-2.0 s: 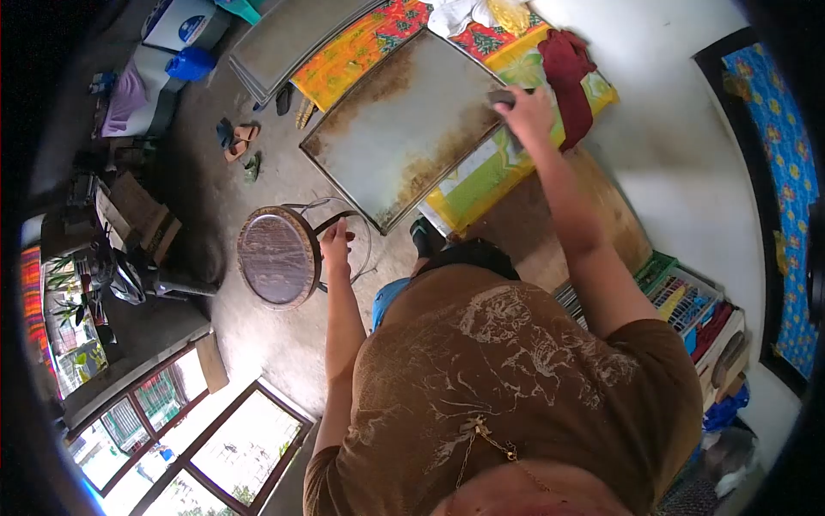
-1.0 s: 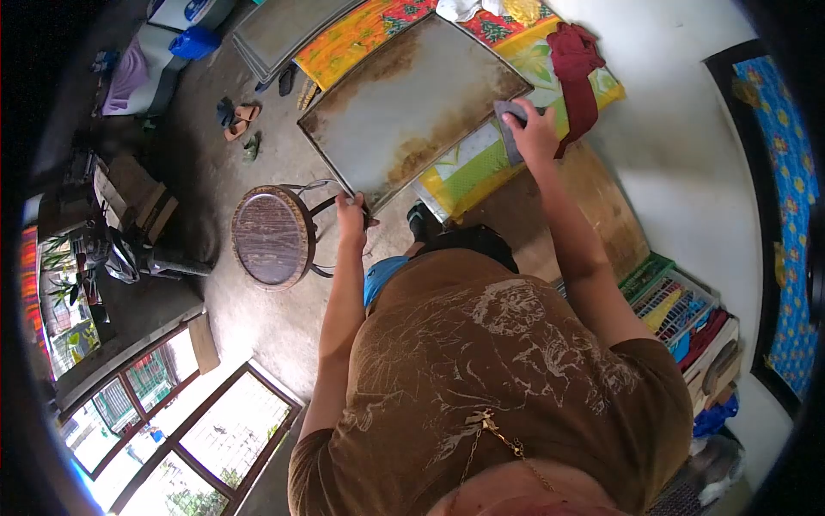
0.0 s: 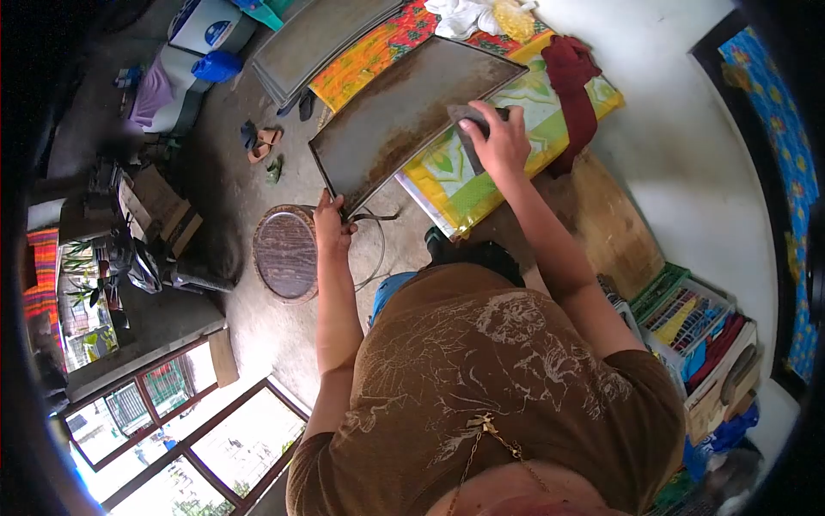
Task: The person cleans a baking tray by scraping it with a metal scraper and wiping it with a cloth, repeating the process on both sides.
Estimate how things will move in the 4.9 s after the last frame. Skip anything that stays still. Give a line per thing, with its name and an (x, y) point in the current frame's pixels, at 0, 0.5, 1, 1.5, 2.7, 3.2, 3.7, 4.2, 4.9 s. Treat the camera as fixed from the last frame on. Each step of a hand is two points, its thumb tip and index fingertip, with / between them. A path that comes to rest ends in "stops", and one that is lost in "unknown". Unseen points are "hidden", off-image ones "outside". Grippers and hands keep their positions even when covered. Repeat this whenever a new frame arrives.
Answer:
stained metal baking tray: (406, 114) (407, 116) (402, 120) (411, 121) (392, 132) (372, 134) (376, 136) (367, 137) (370, 128)
flat metal scraper: (469, 132) (477, 127) (493, 139) (555, 88) (488, 59) stops
dark red cloth: (571, 81) (571, 81) (571, 81) (571, 81) (426, 73) (391, 120) (353, 127) (424, 105) (377, 146)
left hand: (339, 197)/(330, 185) (339, 197)/(332, 186) (350, 205)/(336, 194) (378, 218)/(355, 203) (347, 188)/(335, 174) (342, 183)/(334, 172) (354, 184)/(336, 172) (349, 184)/(334, 172) (330, 180)/(352, 173)
right hand: (466, 124)/(476, 105) (474, 120)/(484, 101) (489, 132)/(500, 115) (567, 83)/(578, 71) (429, 62)/(439, 47) (343, 126)/(345, 111) (346, 124)/(342, 114) (402, 63)/(409, 52) (325, 162)/(330, 151)

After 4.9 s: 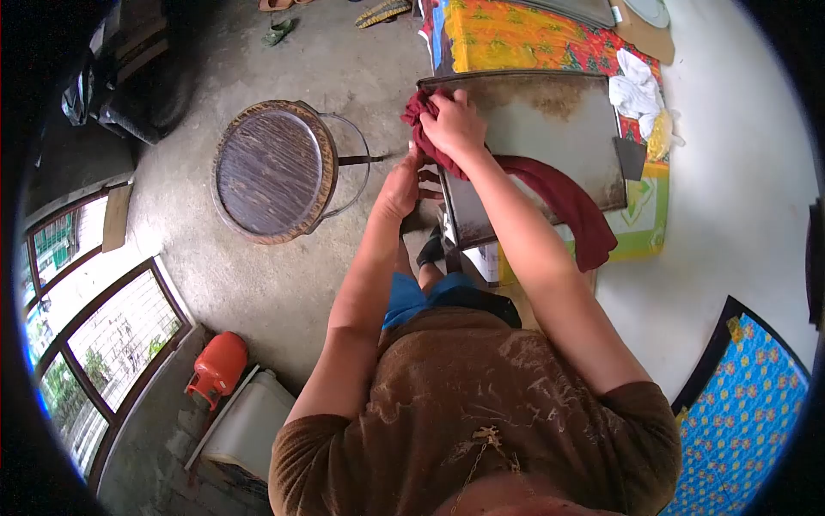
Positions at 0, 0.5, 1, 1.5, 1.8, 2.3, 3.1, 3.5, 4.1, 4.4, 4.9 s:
stained metal baking tray: (528, 150) (534, 151) (534, 165) (534, 157) (533, 153) (535, 147) (524, 132) stops
flat metal scraper: (630, 157) (630, 157) (630, 157) (630, 157) (630, 157) (630, 157) (621, 148) (595, 159) (452, 178) (464, 165) (427, 168)
dark red cloth: (516, 170) (552, 220) (555, 244) (570, 238) (597, 238) (635, 223) (644, 226) stops
left hand: (413, 141)/(436, 146) (443, 163)/(434, 136) (444, 216)/(448, 193) (441, 218)/(455, 220) (446, 223)/(448, 219) (450, 217)/(451, 209) (400, 233)/(398, 237) (412, 233)/(410, 223) (442, 221)/(411, 192) (430, 208)/(402, 177) (428, 174)/(417, 164)
right hand: (424, 115)/(433, 102) (462, 238)/(470, 228) (542, 212)/(543, 186) (523, 245)/(513, 233) (584, 229)/(583, 218) (644, 210)/(647, 201) (615, 144)/(639, 148) (611, 157)/(617, 148) (472, 164)/(492, 134) (490, 153)/(496, 140) (493, 172)/(520, 151)

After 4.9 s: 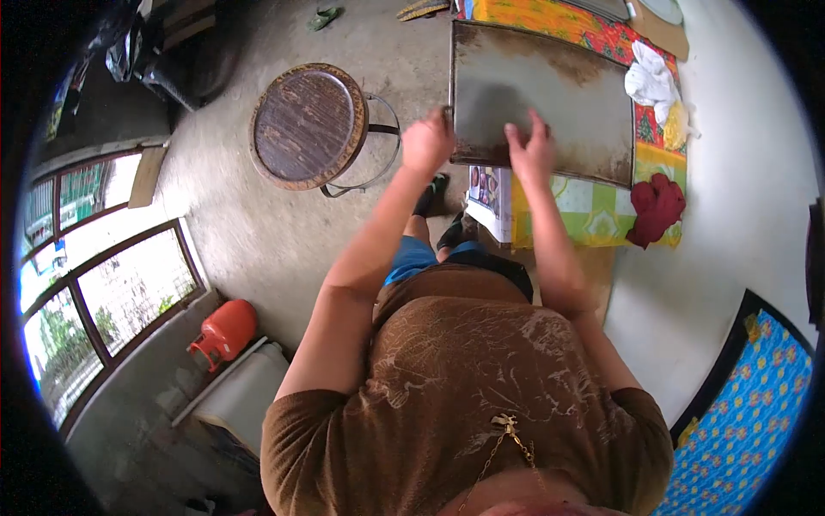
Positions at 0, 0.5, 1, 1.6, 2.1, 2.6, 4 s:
flat metal scraper: (447, 119) (442, 41) (446, 63) (449, 111) (439, 132) (436, 142) (432, 138)
left hand: (448, 124)/(439, 117) (442, 54)/(431, 61) (444, 78)/(430, 85) (447, 130)/(432, 140) (433, 152)/(420, 156) (429, 163)/(418, 164) (425, 158)/(412, 160)
right hand: (507, 126)/(533, 111) (550, 152)/(575, 140) unknown

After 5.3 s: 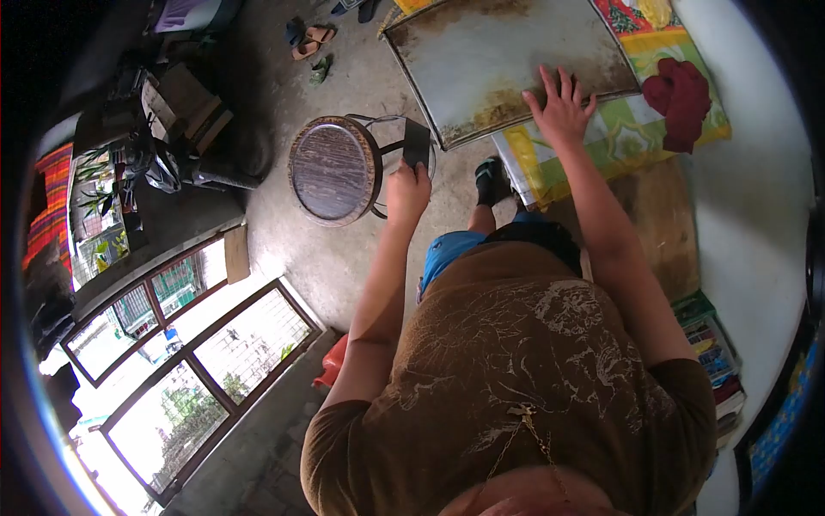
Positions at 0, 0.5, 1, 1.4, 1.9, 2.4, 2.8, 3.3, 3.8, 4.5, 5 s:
flat metal scraper: (416, 143) (445, 111) (446, 57) (398, 31) (401, 33) (399, 40) (424, 65) (415, 50) (424, 80) (429, 110) (442, 126)
left hand: (421, 166)/(414, 170) (446, 139)/(432, 116) (443, 123)/(414, 105) (429, 134)/(435, 132) (428, 132)/(442, 133) (428, 133)/(442, 133) (429, 134)/(441, 133) (428, 134)/(441, 133) (425, 137)/(439, 133) (431, 150)/(443, 142) (432, 151)/(445, 145)
right hand: (528, 94)/(545, 67) (503, 100)/(525, 72) (455, 42)/(451, 27) (398, 31)/(390, 8) (409, 47)/(393, 27) (407, 50)/(395, 32) (431, 77)/(416, 57) (423, 62)/(408, 44) (435, 87)/(415, 72) (443, 119)/(425, 107) (456, 138)/(434, 123)

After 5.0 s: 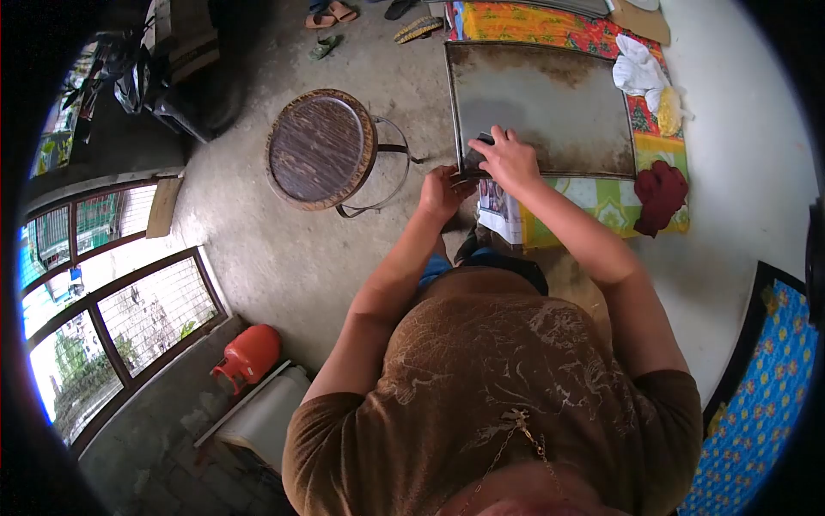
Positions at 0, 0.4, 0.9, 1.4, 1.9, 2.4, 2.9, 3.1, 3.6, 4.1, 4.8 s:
flat metal scraper: (478, 150) (479, 148) (478, 146) (474, 151) (467, 130) (459, 149) (463, 146) (458, 148) (466, 124) (463, 129) (460, 143)
left hand: (449, 167)/(462, 166) (444, 168)/(456, 172) (442, 167)/(455, 172) (440, 164)/(456, 170) (436, 155)/(448, 155) (451, 162)/(460, 159) (449, 162)/(458, 160) (451, 164)/(458, 159) (453, 170)/(459, 161) (457, 176)/(464, 160) (457, 180)/(462, 162)
right hand: (485, 165)/(473, 143) (485, 164)/(475, 142) (483, 163)/(477, 140) (483, 167)/(472, 147) (472, 144)/(463, 121) (475, 154)/(454, 142) (478, 150)/(454, 141) (472, 153)/(449, 145) (474, 131)/(457, 117) (478, 134)/(457, 123) (472, 144)/(452, 138)

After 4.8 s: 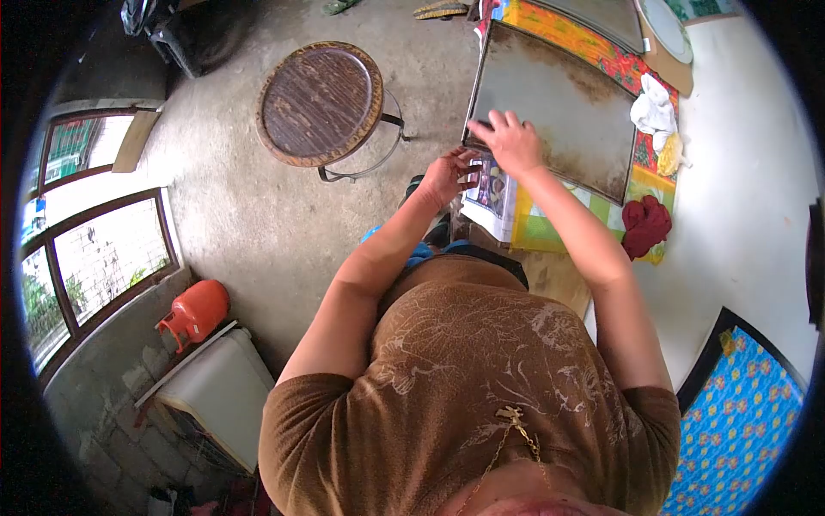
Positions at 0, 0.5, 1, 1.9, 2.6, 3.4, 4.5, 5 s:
stained metal baking tray: (553, 107) (554, 108) (554, 109) (555, 115) (555, 115) (557, 126) (542, 119) (550, 118)
flat metal scraper: (480, 132) (489, 131) (529, 148) (628, 183) (641, 183) stops
dark red cloth: (644, 224) (644, 224) (644, 224) (644, 224) (636, 217) (483, 76) (602, 115) (592, 163)
left hand: (465, 167)/(472, 150) (463, 164)/(470, 148) (457, 158)/(462, 144) (427, 151)/(430, 146) (455, 120)/(450, 109) (466, 149)/(466, 159) (487, 121)/(484, 128) (484, 122)/(480, 130)
right hand: (493, 135)/(474, 124) (494, 134)/(481, 123) (530, 157)/(515, 153) (639, 192)/(651, 192) (650, 222)/(666, 216) (498, 58)/(496, 50) (630, 110)/(638, 114) (628, 173)/(632, 179)

